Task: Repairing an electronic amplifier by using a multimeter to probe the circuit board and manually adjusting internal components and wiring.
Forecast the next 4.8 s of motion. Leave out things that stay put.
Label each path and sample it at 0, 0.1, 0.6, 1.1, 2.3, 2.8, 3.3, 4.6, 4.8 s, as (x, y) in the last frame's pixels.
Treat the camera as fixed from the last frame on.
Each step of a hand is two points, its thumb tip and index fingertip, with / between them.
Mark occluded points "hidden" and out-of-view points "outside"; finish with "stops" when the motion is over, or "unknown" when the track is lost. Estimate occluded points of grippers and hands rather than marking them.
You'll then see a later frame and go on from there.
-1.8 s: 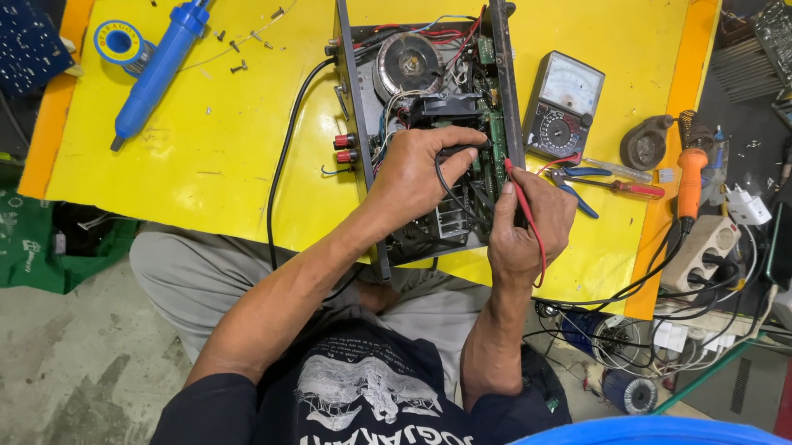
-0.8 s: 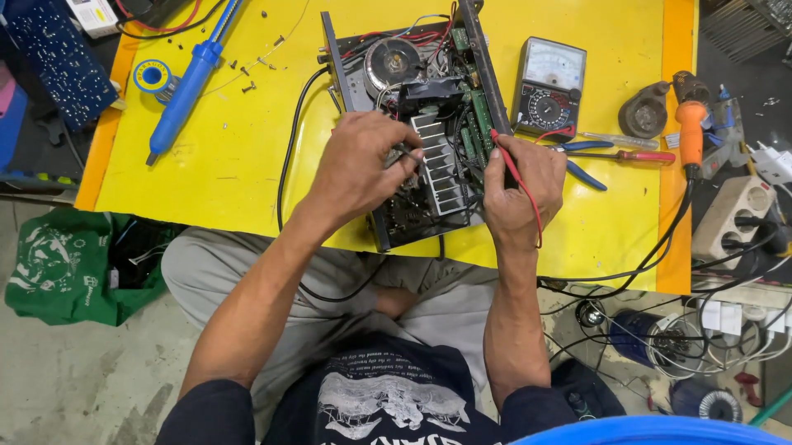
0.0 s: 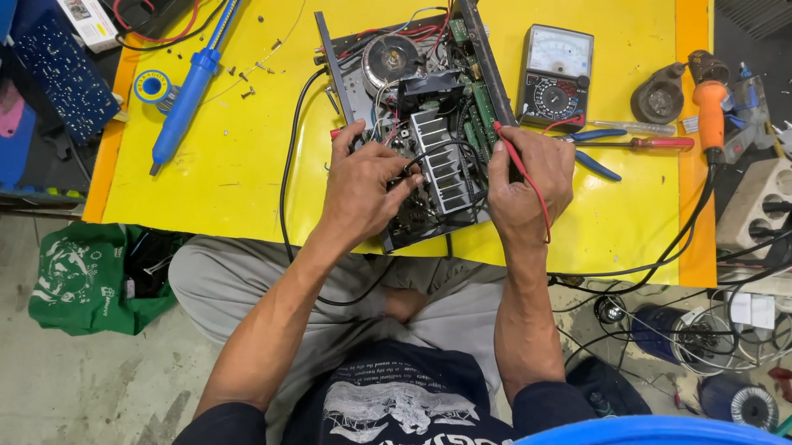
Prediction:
red multimeter probe: (509, 146) (508, 145) (506, 143) (504, 170) (541, 186) (533, 202) (510, 55) (563, 60) (530, 64)
black multimeter probe: (403, 174) (404, 174) (409, 175) (423, 191) hidden hidden hidden hidden hidden
left hand: (418, 177)/(414, 173) (418, 176)/(414, 172) (419, 179)/(414, 172) (431, 188)/(424, 181) (388, 232)/(343, 185) (329, 208)/(309, 162) (326, 194)/(316, 164) (296, 164)/(287, 134) (288, 166)/(291, 148)
right hand: (499, 141)/(501, 131) (497, 141)/(500, 132) (497, 140)/(499, 130) (491, 174)/(489, 153) (522, 193)/(523, 182) (503, 198)/(494, 193) (466, 32)/(503, 19) (545, 23)/(544, 32) (520, 37)/(511, 58)

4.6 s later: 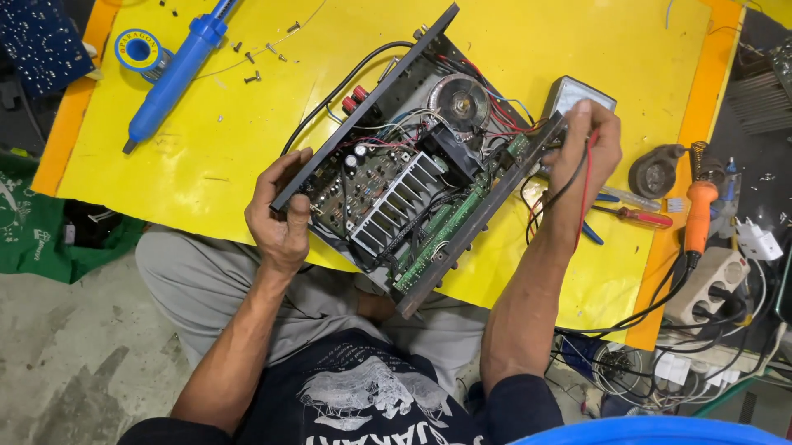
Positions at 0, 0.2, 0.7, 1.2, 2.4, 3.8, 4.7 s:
open black amplifier chassis: (421, 169) (420, 169) (399, 179) (416, 184) (425, 179) (410, 176) (410, 176)
red multimeter probe: (592, 140) (560, 133) (568, 177) (568, 230) (590, 125) (387, 65) (334, 159)
black multimeter probe: hidden hidden hidden hidden hidden (439, 187) (465, 145)
analog multimeter: (577, 127) (577, 127) (577, 127) (577, 127) (570, 117) (546, 103) (546, 103)
left hand: (307, 200)/(299, 155) (295, 194)/(299, 166) (278, 158)/(289, 148) (307, 116)/(316, 116) (328, 102)/(336, 105) (363, 78)/(354, 57) (344, 156)/(348, 140)
right hand: (587, 102)/(580, 104) (558, 106)/(541, 118) (562, 162)/(555, 166) (564, 225)/(555, 227) (537, 134)/(593, 113) (406, 193)/(401, 155) (548, 80)/(463, 104)

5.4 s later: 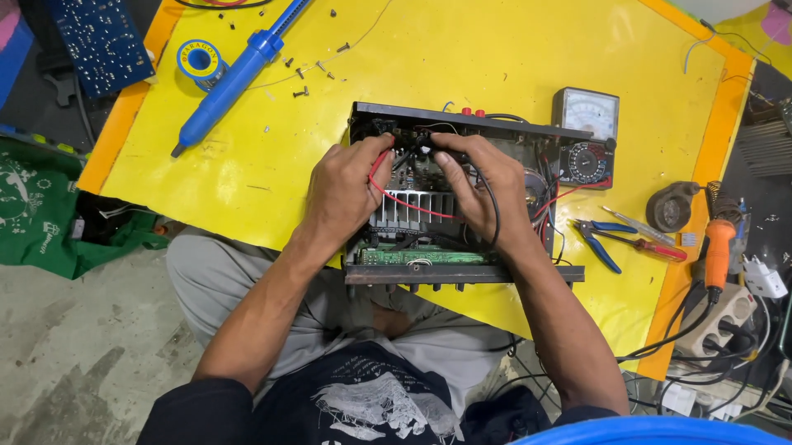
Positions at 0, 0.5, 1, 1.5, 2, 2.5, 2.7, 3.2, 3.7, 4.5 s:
red multimeter probe: (382, 155) (380, 157) (383, 160) (381, 162) (380, 157) (381, 158) (381, 158) (380, 158) (380, 156) (382, 182)
black multimeter probe: (448, 152) (441, 154) (437, 158) (436, 158) (437, 159) (437, 160) (438, 161) (436, 160) (443, 160) (458, 170)
left hand: (389, 155)/(395, 144) (389, 151)/(396, 138) (391, 150)/(397, 138) (391, 150)/(397, 138) (390, 151)/(395, 138) (392, 150)/(396, 139) (391, 150)/(396, 140) (390, 149)/(396, 140) (390, 149)/(397, 137) (390, 186)/(392, 175)
right hand: (441, 153)/(431, 131) (432, 157)/(426, 138) (430, 162)/(423, 146) (430, 162)/(423, 145) (430, 163)/(423, 146) (430, 164)/(423, 147) (430, 164)/(423, 147) (430, 164)/(422, 147) (434, 163)/(425, 144) (435, 165)/(438, 164)

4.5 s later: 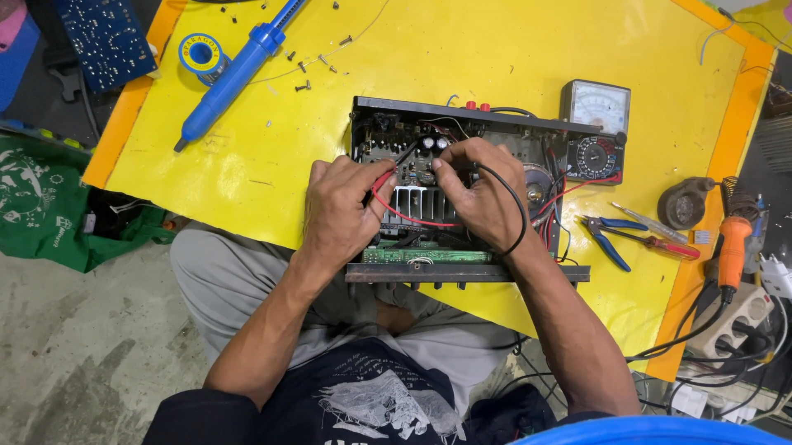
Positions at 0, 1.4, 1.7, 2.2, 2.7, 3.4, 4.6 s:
red multimeter probe: (382, 178) (395, 179) (394, 178) (414, 190) (432, 175) (441, 171) (394, 184)
black multimeter probe: (460, 166) (451, 169) (450, 168) (444, 185) (450, 186) (450, 181) (463, 170)
left hand: (391, 181)/(393, 170) (405, 175)/(407, 169) (405, 175)/(407, 169) (425, 192)/(434, 176) (405, 96)/(396, 110) (401, 94)/(397, 102) (405, 187)/(409, 179)
right hand: (436, 161)/(439, 160) (430, 164)/(431, 160) (430, 164)/(430, 158) (420, 182)/(418, 166) (417, 175)/(422, 165) (417, 175)/(422, 165) (442, 164)/(439, 160)

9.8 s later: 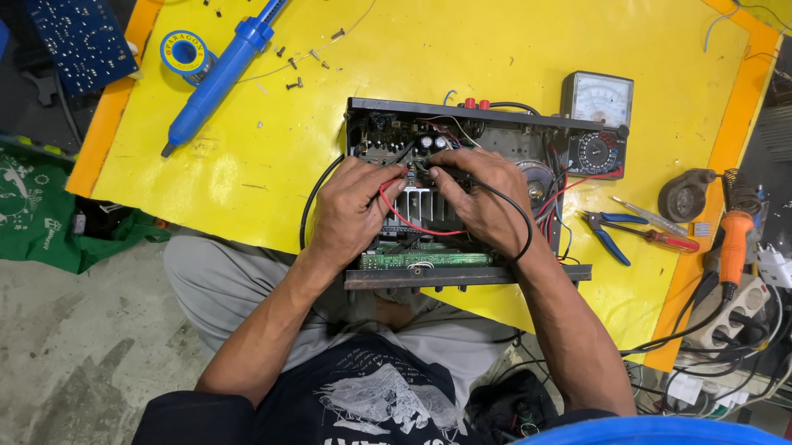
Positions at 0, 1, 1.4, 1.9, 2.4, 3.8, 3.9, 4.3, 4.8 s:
red multimeter probe: (387, 183) (389, 183) (389, 184) (386, 183) (386, 181) (393, 177) (391, 178) (398, 177) (406, 177)
black multimeter probe: (454, 173) (458, 168) (459, 168) (486, 162) (484, 174) (568, 224) (576, 222) (583, 238) (578, 254)
right hand: (435, 168)/(430, 156) (438, 163)/(436, 154) (441, 163)/(437, 154) (464, 156)/(460, 150) (465, 168)/(461, 155) (584, 239)/(583, 225) (598, 242)/(594, 229) (609, 256)/(600, 241) (608, 272)/(598, 258)

